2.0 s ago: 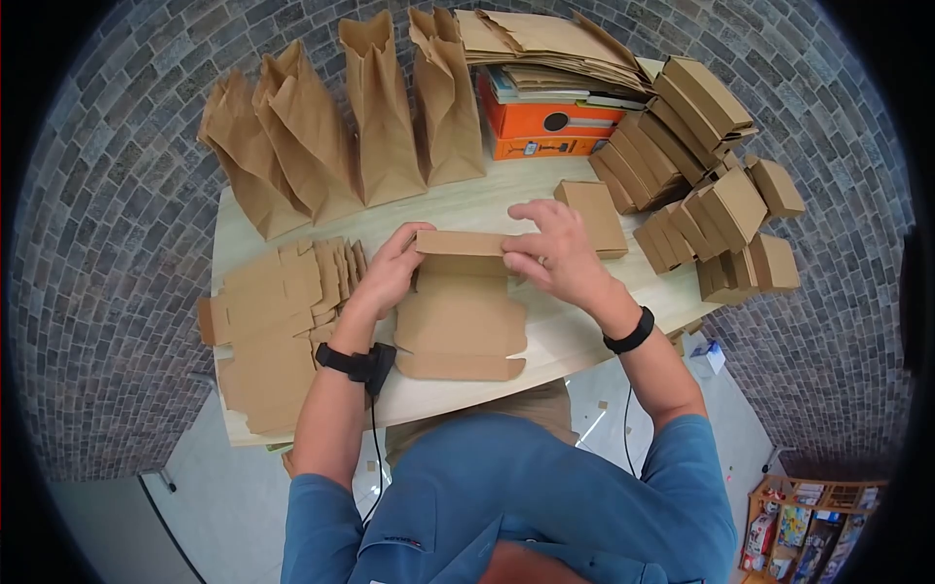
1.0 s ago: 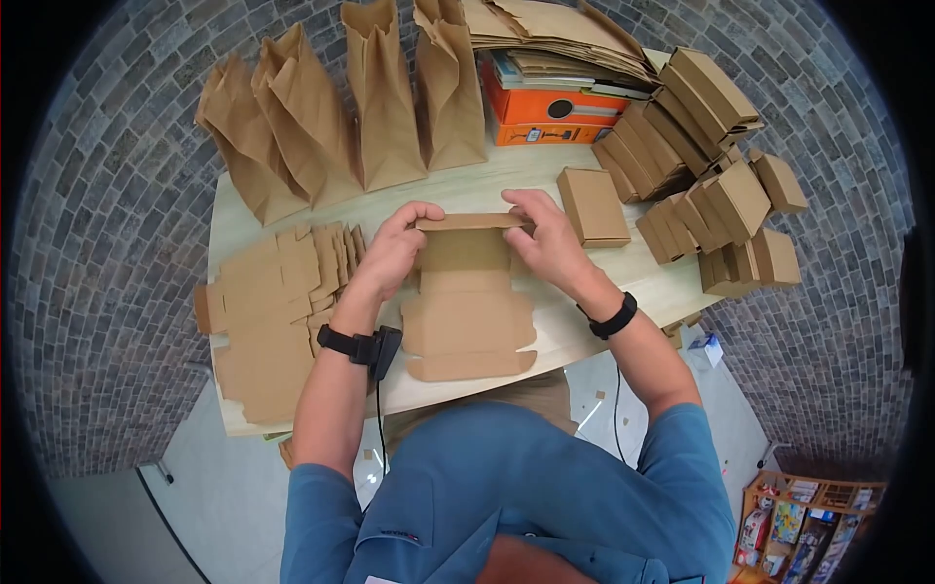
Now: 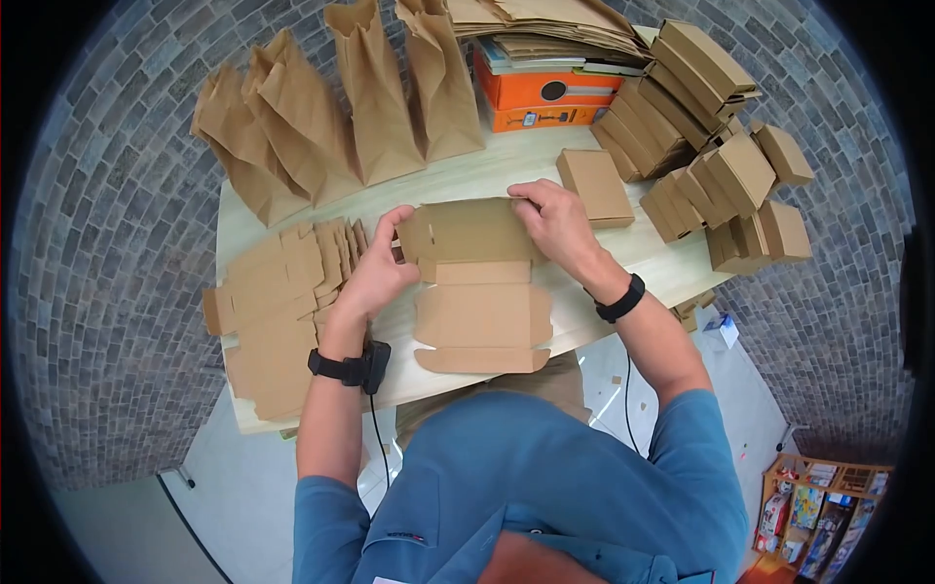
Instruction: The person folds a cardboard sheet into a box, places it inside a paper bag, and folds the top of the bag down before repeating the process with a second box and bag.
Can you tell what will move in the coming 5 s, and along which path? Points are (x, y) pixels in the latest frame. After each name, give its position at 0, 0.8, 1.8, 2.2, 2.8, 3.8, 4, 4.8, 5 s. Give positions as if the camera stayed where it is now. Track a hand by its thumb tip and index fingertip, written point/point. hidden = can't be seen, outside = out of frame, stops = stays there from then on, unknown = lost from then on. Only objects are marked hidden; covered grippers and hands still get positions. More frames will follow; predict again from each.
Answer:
brown cardboard folding box: (479, 280) (487, 278) (484, 267) (474, 266) (489, 251) (486, 260) (491, 261) (487, 270) (493, 272)
left hand: (418, 272)/(412, 212) (440, 287)/(415, 223) (441, 253)/(427, 218) (433, 228)/(410, 180) (432, 227)/(430, 196) (442, 218)/(435, 223) (444, 218)/(436, 222) (450, 246)/(441, 232) (458, 265)/(445, 243)
right hand: (522, 204)/(515, 192) (522, 199)/(516, 188) (528, 203)/(522, 195) (525, 215)/(515, 206) (529, 213)/(531, 186) (532, 195)/(522, 197) (530, 198)/(524, 212) (520, 215)/(518, 211) (529, 230)/(525, 217)

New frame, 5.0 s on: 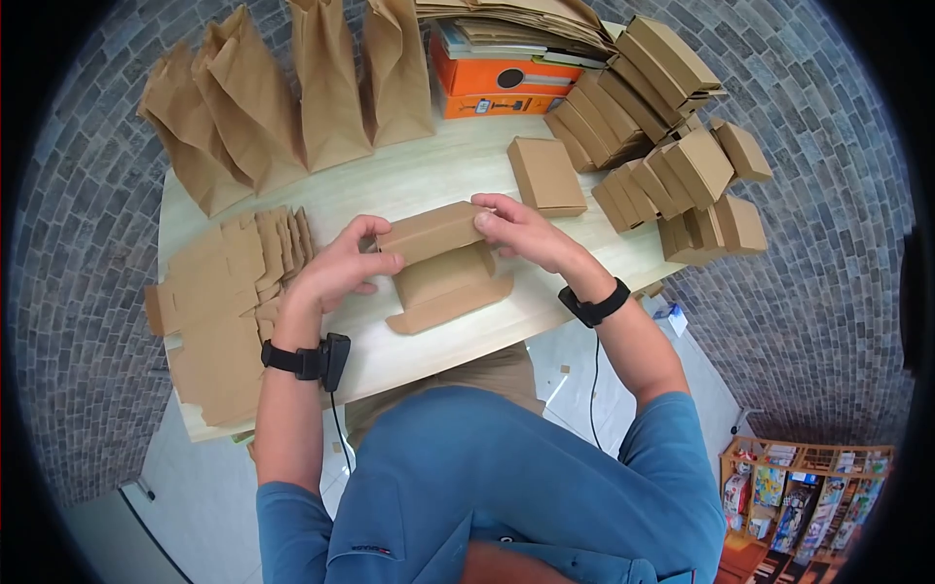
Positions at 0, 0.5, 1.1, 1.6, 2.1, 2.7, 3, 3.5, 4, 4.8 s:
brown cardboard folding box: (441, 261) (446, 261) (445, 247) (410, 246) (424, 245) (435, 246) (433, 246) (437, 247) (439, 249) (436, 259)
left hand: (404, 254)/(391, 232) (414, 310)/(397, 226) (407, 281)/(391, 233) (411, 288)/(399, 242) (420, 274)/(413, 221) (424, 269)/(412, 220) (423, 269)/(410, 220) (424, 272)/(419, 220) (441, 271)/(429, 219) (399, 211)/(394, 224)
right hand: (479, 218)/(474, 205) (493, 272)/(478, 229) (485, 272)/(471, 222) (453, 259)/(440, 212) (456, 254)/(441, 207) (474, 237)/(466, 209) (470, 244)/(463, 216) (471, 245)/(466, 222) (463, 231)/(445, 219) (483, 263)/(462, 231)

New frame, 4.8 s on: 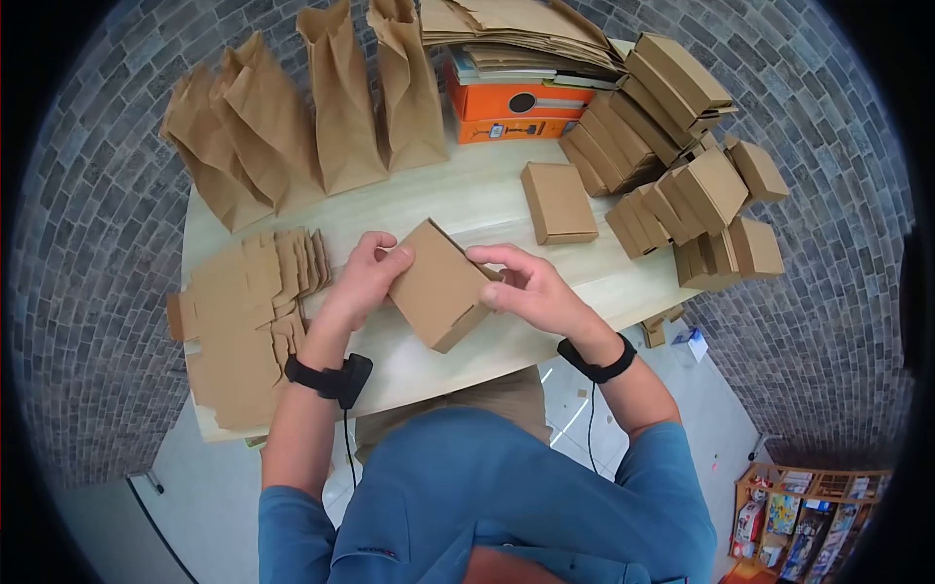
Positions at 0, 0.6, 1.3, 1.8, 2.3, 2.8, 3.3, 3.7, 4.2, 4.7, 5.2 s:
brown cardboard folding box: (441, 285) (448, 296) (450, 301) (446, 302) (467, 277) (455, 268) (458, 256) (464, 252) (498, 251) (558, 180) (558, 180)
left hand: (407, 238)/(405, 249) (430, 323)/(449, 261) (412, 332)/(445, 278) (410, 332)/(440, 280) (422, 313)/(455, 262) (414, 257)/(414, 245) (407, 239)/(419, 242) (426, 267)/(430, 231) (457, 249)/(456, 219) (485, 255)/(480, 237) (462, 284)/(456, 271)
right hand: (484, 291)/(467, 259) (481, 287)/(465, 272) (485, 291)/(485, 295) (485, 291)/(468, 279) (507, 250)/(511, 226) (496, 257)/(484, 251) (499, 276)/(494, 242) (503, 273)/(503, 255) (537, 270)/(543, 252) (613, 221)/(610, 222) (594, 194)/(596, 193)

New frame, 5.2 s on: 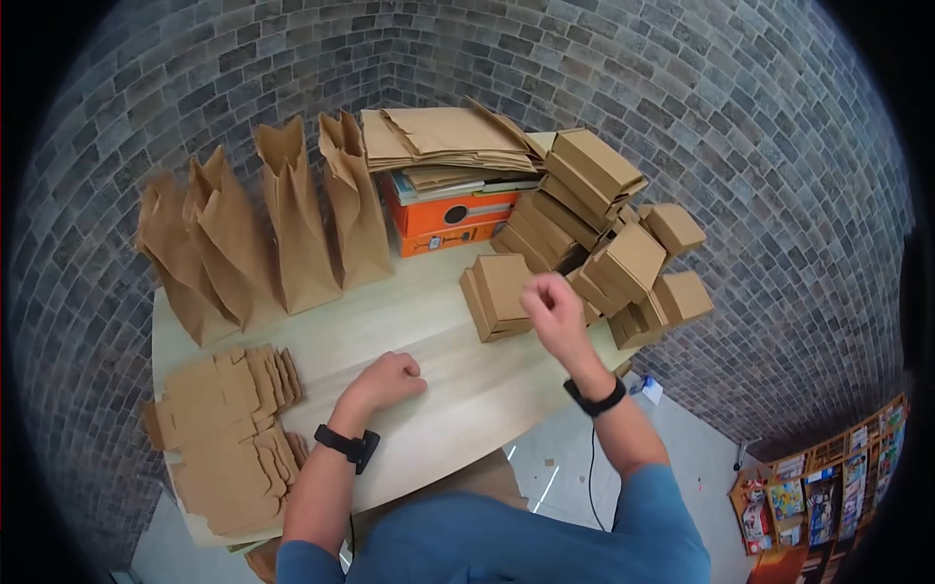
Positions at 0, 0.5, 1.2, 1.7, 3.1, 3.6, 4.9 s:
brown paper bag: (446, 133) (438, 125) (505, 86) (543, 246) (391, 389) (348, 376) (349, 405)
left hand: (423, 388)/(414, 376) (420, 385)/(413, 373) (419, 383)/(411, 374) (271, 332)/(281, 321) (262, 400)/(264, 393) (218, 383)/(228, 383) (221, 389)/(233, 401)
right hand: (527, 294)/(529, 292) (415, 141)/(435, 143) (570, 89)/(571, 90) (711, 203)/(718, 195) (471, 314)/(467, 307) (457, 326)/(450, 324) (425, 348)/(411, 328)

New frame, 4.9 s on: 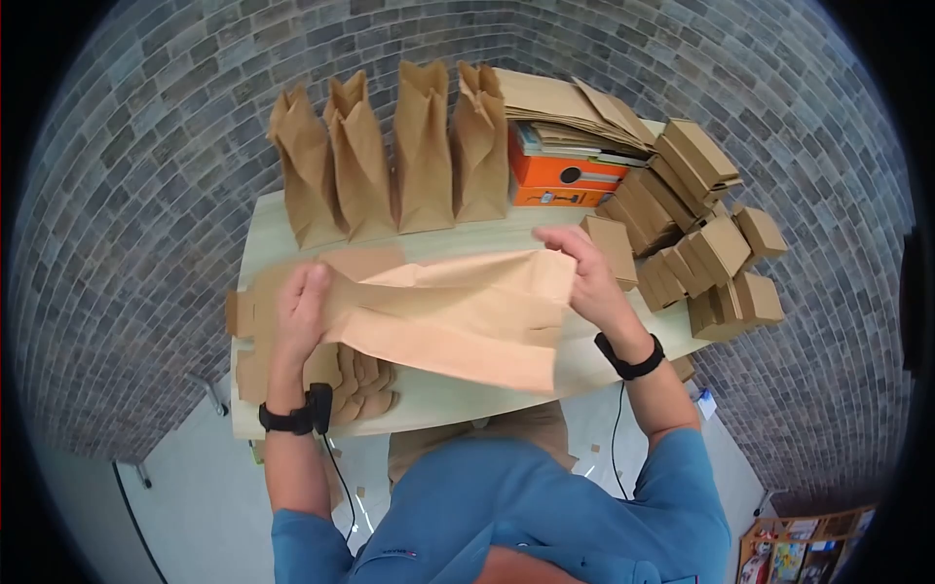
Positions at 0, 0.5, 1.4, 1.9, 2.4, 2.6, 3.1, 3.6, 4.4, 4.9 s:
brown paper bag: (450, 314) (442, 303) (456, 312) (442, 301) (460, 289) (469, 290) (494, 289) (458, 276) (457, 297) (456, 307)
left hand: (333, 269)/(338, 286) (319, 280)/(323, 293) (368, 282)/(366, 297) (339, 264)/(361, 273) (371, 357)/(372, 294) (385, 310)/(383, 284) (391, 274)/(402, 279) (345, 260)/(344, 258) (352, 288)/(343, 301) (358, 309)/(344, 320)
right hand: (540, 268)/(531, 248) (554, 264)/(525, 265) (551, 308)/(537, 314) (547, 288)/(533, 298) (556, 266)/(532, 268) (562, 265)/(534, 265) (584, 257)/(551, 250) (551, 324)/(539, 278) (547, 312)/(532, 290) (561, 270)/(543, 272)

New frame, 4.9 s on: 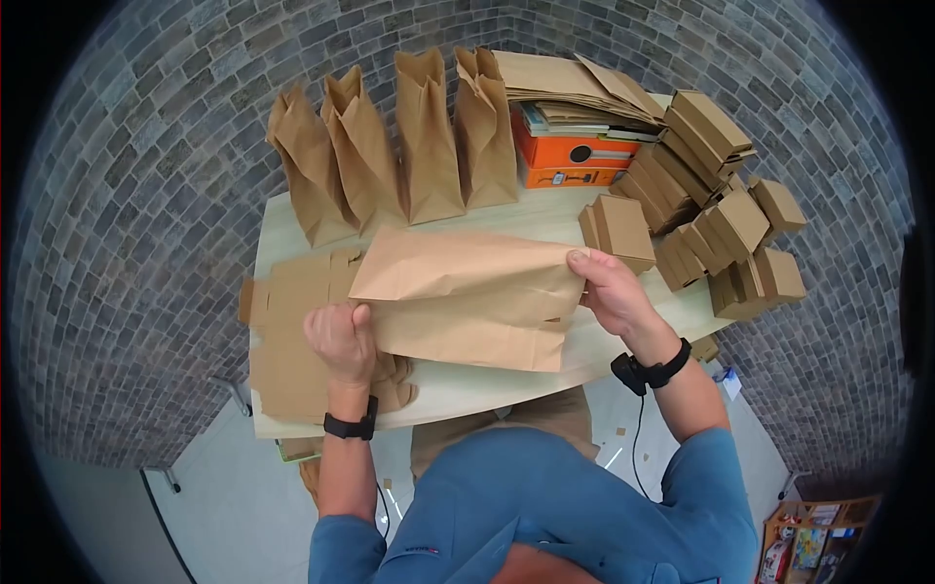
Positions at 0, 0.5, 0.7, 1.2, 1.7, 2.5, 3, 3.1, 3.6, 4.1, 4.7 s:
brown paper bag: (467, 296) (491, 294) (490, 273) (487, 279) (485, 277) (492, 274) (483, 260) (489, 264) (477, 269) (483, 270) (495, 274)
left hand: (368, 304)/(356, 316) (385, 314)/(385, 312) (384, 309)/(385, 306) (376, 308)/(376, 311) (383, 308)/(381, 309) (388, 299)/(390, 313) (387, 302)/(390, 309) (388, 305)/(392, 310) (378, 314)/(369, 312) (589, 238)/(558, 234) (554, 220)/(540, 221)
right hand: (574, 253)/(557, 256) (593, 264)/(578, 265) (592, 261)/(573, 257) (582, 281)/(562, 279) (578, 260)/(555, 256) (575, 276)/(550, 270) (584, 265)/(570, 269) (580, 267)/(567, 269) (565, 274)/(556, 281) (566, 278)/(557, 285) (563, 287)/(552, 293)

